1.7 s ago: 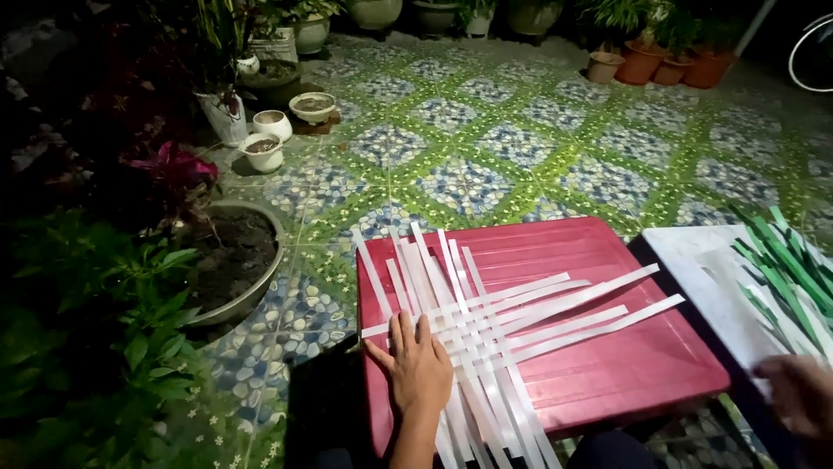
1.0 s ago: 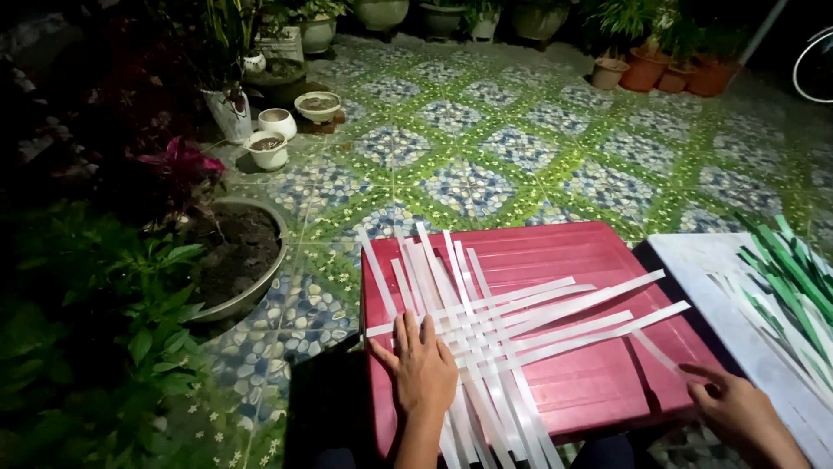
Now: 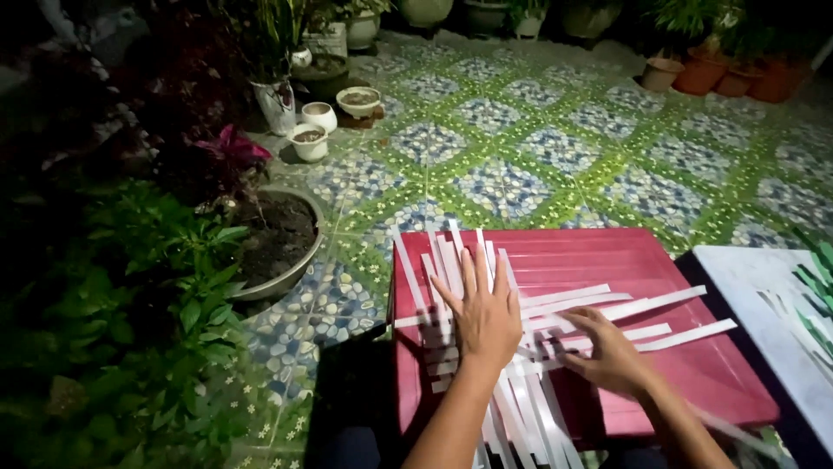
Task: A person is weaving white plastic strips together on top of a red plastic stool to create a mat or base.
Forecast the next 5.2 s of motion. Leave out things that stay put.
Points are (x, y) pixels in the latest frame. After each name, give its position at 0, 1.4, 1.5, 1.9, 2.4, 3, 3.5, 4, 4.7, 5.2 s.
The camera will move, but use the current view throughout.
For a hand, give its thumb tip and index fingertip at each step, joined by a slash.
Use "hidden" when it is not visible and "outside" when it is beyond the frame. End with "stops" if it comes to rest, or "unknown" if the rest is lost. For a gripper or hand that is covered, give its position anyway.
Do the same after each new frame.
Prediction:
woven mat of white strips: (505, 341) (488, 331) (490, 329) (488, 327) (499, 339) (491, 340) stops
single white plastic strip: (735, 433) hidden hidden hidden hidden hidden hidden hidden (649, 401) (662, 437)
left hand: (512, 291)/(498, 251) (521, 336)/(482, 289) (521, 336)/(483, 289) (520, 336)/(487, 289) (533, 366)/(504, 293) (527, 369)/(507, 304) (529, 368)/(518, 304) (534, 371)/(522, 305) (532, 370)/(524, 312) (534, 370)/(522, 315)
right hand: (563, 356)/(552, 317) (523, 362)/(500, 306) (523, 362)/(501, 303) (529, 363)/(509, 296) (534, 390)/(531, 311) (518, 393)/(513, 302) (544, 410)/(528, 308) (533, 406)/(525, 305) (675, 433)/(674, 425) unknown

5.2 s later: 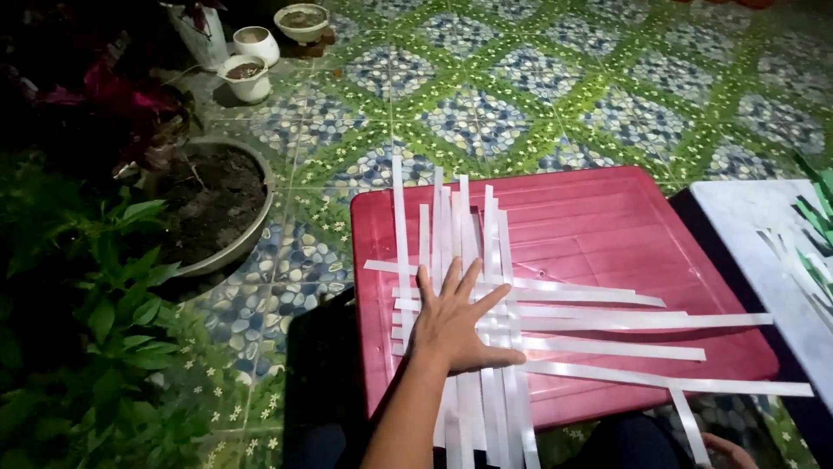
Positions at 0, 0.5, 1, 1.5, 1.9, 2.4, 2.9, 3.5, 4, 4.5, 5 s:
single white plastic strip: (663, 409) (675, 446) (616, 414) (627, 458) (609, 415) (602, 417) (580, 401) (575, 399) (571, 409) (597, 396) (597, 406)

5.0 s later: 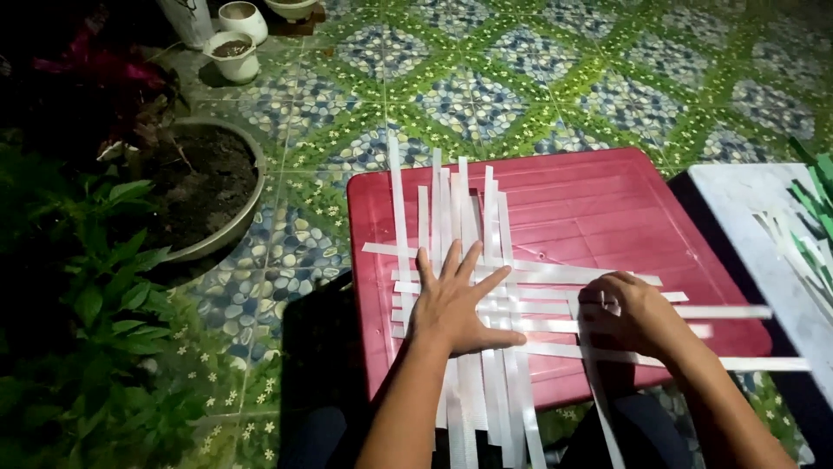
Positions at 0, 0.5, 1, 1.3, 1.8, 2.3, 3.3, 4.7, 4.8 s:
single white plastic strip: (595, 384) (594, 377) (594, 371) (605, 372) (625, 368) (647, 364) (597, 367) (555, 368) (555, 367)
right hand: (588, 313)/(586, 297) (585, 296)/(587, 292) (578, 304)/(575, 303) (573, 300)/(570, 305) (580, 298)/(572, 297) (576, 303)/(571, 293) (577, 287)/(568, 289) (531, 276)/(530, 272) (534, 281)/(527, 270)

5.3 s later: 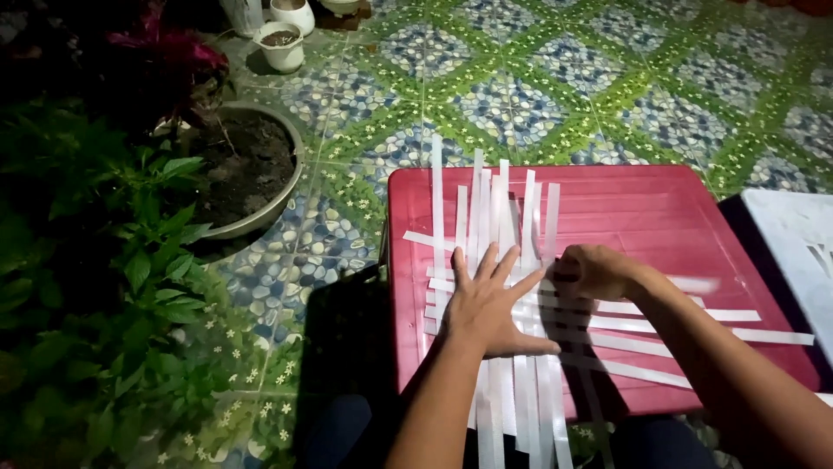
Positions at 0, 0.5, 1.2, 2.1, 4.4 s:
right hand: (573, 297)/(563, 275) (561, 286)/(555, 271) (597, 356)/(581, 293) (570, 371)/(558, 335) unknown

